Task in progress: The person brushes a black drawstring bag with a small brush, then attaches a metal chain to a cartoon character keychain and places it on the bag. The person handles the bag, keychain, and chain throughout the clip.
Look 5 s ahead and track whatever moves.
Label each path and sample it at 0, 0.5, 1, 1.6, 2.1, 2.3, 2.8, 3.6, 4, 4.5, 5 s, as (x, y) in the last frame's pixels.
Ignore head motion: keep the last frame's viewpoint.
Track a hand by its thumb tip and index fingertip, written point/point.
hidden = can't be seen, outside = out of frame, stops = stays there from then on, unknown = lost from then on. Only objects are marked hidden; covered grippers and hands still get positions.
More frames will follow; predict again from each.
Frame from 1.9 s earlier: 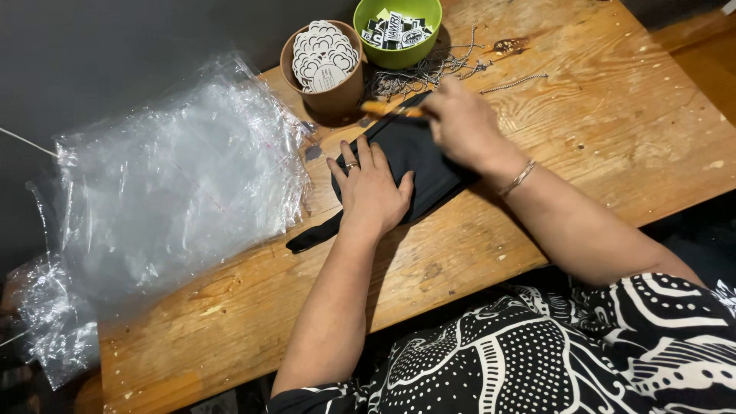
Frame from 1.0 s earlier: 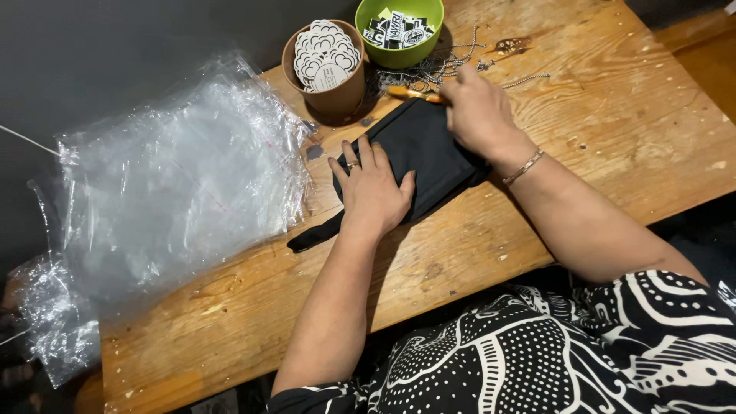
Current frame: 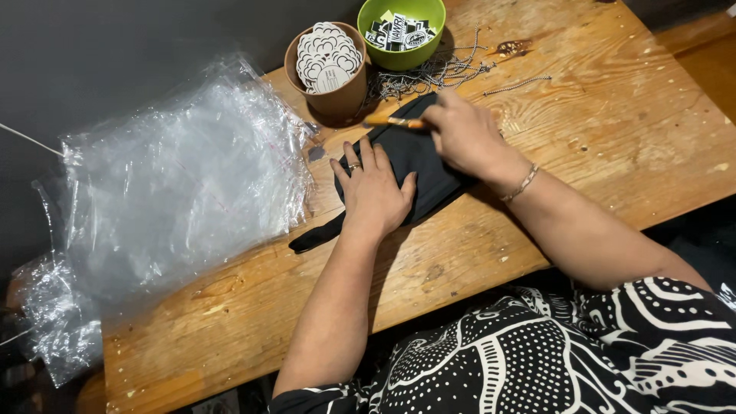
orange toothbrush: (414, 123) (410, 128) (412, 126) (460, 107) (460, 123) (464, 131) (478, 107) (479, 109) (466, 116) (427, 158) (451, 156)
left hand: (413, 175)/(376, 148) (413, 175)/(377, 148) (412, 173)/(373, 143) (413, 159)/(366, 134) (411, 157)/(366, 133) (411, 157)/(366, 135) (412, 158)/(367, 136) (411, 156)/(366, 135) (412, 157)/(365, 135) (409, 155)/(359, 127) (409, 156)/(361, 128)
right hand: (433, 127)/(428, 128) (430, 130)/(421, 133) (430, 132)/(428, 127) (477, 102)/(472, 99) (480, 119)/(475, 114) (487, 123)/(482, 121) (502, 103)/(497, 101) (503, 104)/(499, 101) (485, 115)/(481, 108) (444, 152)/(436, 148) (467, 150)/(462, 145)

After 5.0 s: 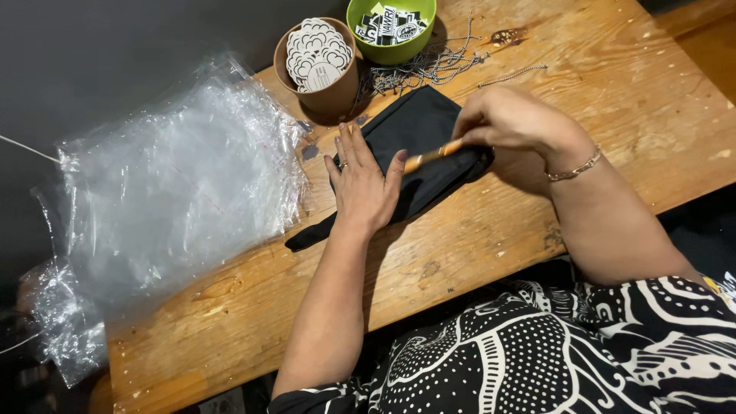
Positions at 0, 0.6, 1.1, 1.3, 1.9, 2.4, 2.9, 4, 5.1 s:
black pouch with white printed patch: (414, 149) (414, 149) (414, 149) (414, 149) (414, 149) (414, 149) (414, 149) (427, 149) (410, 131)
orange toothbrush: (445, 151) (460, 123) (448, 109) (437, 121) (439, 93) (444, 85) (487, 77) (506, 109) (506, 109)
left hand: (402, 152)/(353, 125) (401, 154)/(366, 135) (402, 153)/(369, 137) (403, 154)/(368, 137) (401, 153)/(359, 132) (406, 158)/(371, 138) (392, 165)/(363, 143) (381, 144)/(357, 124) (367, 156)/(361, 122)
right hand: (462, 144)/(457, 139) (484, 115)/(478, 113) (467, 102)/(461, 100) (452, 119)/(454, 114) (468, 84)/(449, 84) (455, 83)/(454, 78) (514, 79)/(506, 79) (464, 113)/(469, 109) (370, 222)/(380, 204)

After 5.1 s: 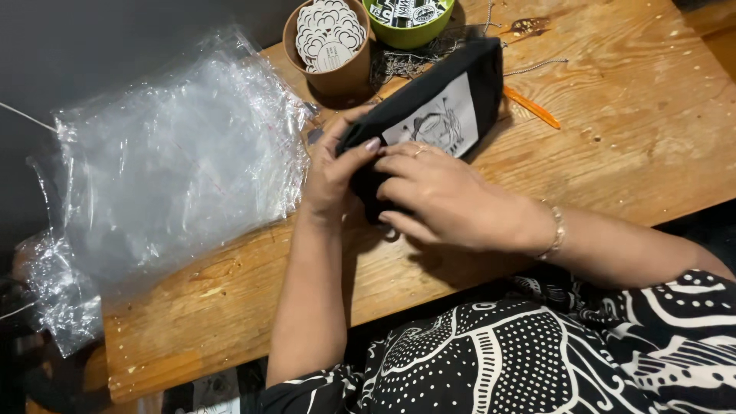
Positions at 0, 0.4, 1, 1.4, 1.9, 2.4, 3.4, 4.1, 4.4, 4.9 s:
black pouch with white printed patch: (425, 121) (418, 149) (445, 175) (404, 146) (444, 151) (437, 191) (448, 163) (445, 174) (442, 194) (455, 213)
left hand: (378, 144)/(373, 108) (354, 146)/(356, 118) (394, 150)/(377, 133) (354, 123)/(355, 111) (359, 119)/(328, 103) (389, 142)/(382, 132) (361, 140)/(357, 130) (350, 111)/(385, 122) (406, 165)/(401, 154) (417, 192)/(421, 161)
right hand: (378, 214)/(388, 196) (489, 86)/(492, 37) (468, 107)/(462, 96) (456, 79)/(451, 73) (456, 130)/(439, 118) (432, 149)/(426, 134) (491, 118)/(486, 111) (477, 130)/(464, 120) (464, 151)/(455, 141) (444, 178)/(437, 163)

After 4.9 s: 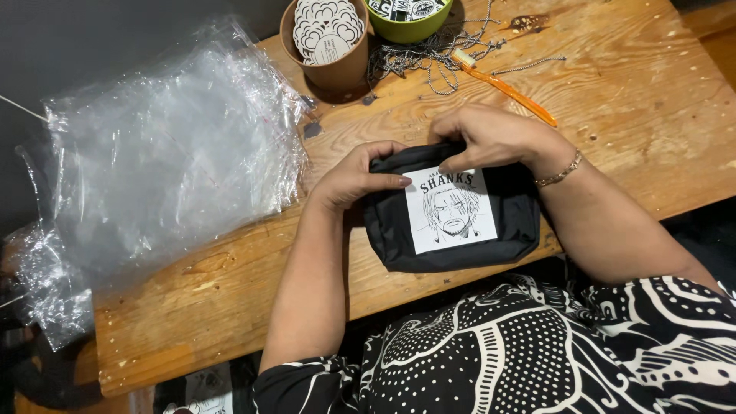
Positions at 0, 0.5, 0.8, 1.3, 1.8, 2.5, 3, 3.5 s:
black pouch with white printed patch: (452, 208) (454, 205) (450, 199) (436, 189) (426, 178) (419, 170) (417, 171) (413, 175)
left hand: (415, 187)/(419, 156) (413, 180)/(412, 160) (405, 164)/(405, 149) (383, 155)/(381, 138) (414, 156)/(402, 121) (421, 159)/(390, 123) (433, 156)/(415, 113) (425, 144)/(409, 108)
right hand: (442, 174)/(435, 159) (427, 176)/(400, 147) (424, 167)/(426, 161) (411, 152)/(415, 142) (445, 102)/(447, 88) (473, 115)/(473, 114) (469, 112)/(461, 105) (431, 130)/(432, 110)

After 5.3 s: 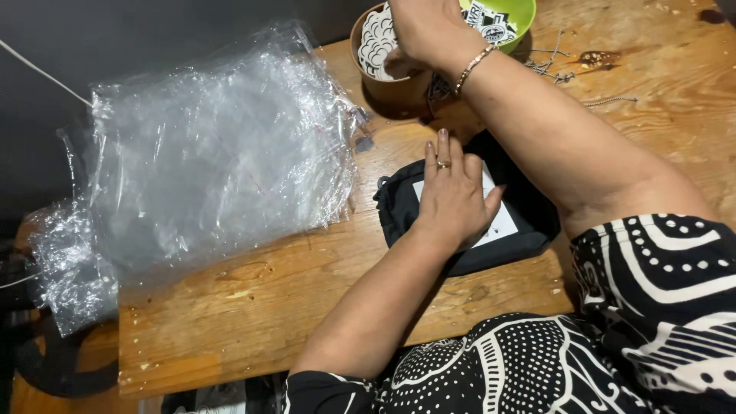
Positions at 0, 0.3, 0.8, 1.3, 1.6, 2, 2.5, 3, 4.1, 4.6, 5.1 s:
cartoon skull and crossbones tag: (397, 63) (400, 58) (396, 44) (433, 33) (462, 141) (472, 143) (471, 172) (471, 177) (475, 192) stops
metal ball chain: hidden hidden hidden hidden hidden hidden (508, 120) (508, 120) (503, 115) (493, 123) (515, 119)
left hand: (501, 189)/(469, 163) (502, 188)/(468, 161) (501, 187)/(467, 161) (490, 163)/(481, 152) (402, 119)/(460, 130) (458, 140)/(447, 134) (479, 148)/(474, 136) (467, 155)/(465, 149) (475, 175)/(475, 170) (476, 172)/(477, 165) (479, 172)/(478, 163)
right hand: (392, 66)/(410, 30) (403, 38)/(410, 32) (398, 17)/(403, 23) outside/(460, 10) (499, 155)/(487, 145) (507, 135)/(503, 111) (490, 176)/(483, 156) (509, 173)/(519, 145) (507, 115)/(517, 120) (515, 111)/(505, 103) (551, 99)/(552, 99)

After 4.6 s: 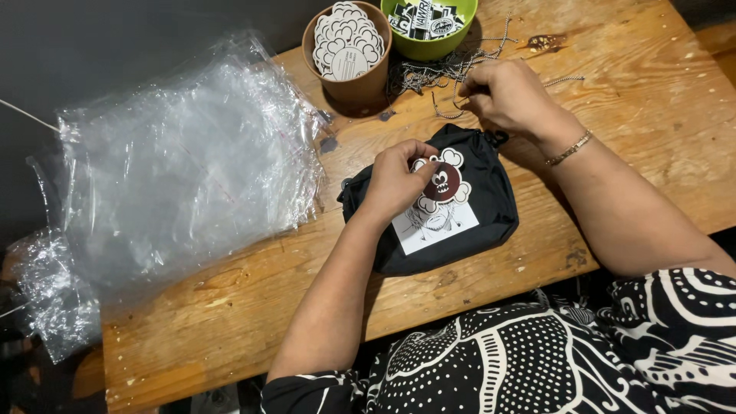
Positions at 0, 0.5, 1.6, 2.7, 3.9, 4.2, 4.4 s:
cartoon skull and crossbones tag: (440, 179) (443, 179) (441, 177) (448, 171) (445, 158) stops
metal ball chain: (451, 113) (460, 106) (487, 96) (451, 165) (487, 144) (556, 174) (461, 163)
left hand: (436, 162)/(437, 155) (439, 161)/(438, 153) (435, 160)/(433, 148) (444, 150)/(446, 153) (433, 144)/(433, 145) (432, 148)/(422, 131) (436, 149)/(426, 134)
right hand: (470, 99)/(460, 92) (491, 84)/(492, 84) (493, 71)/(485, 71) (461, 165)/(466, 163) (527, 117)/(496, 94) (559, 165)/(555, 179) (466, 156)/(467, 156)

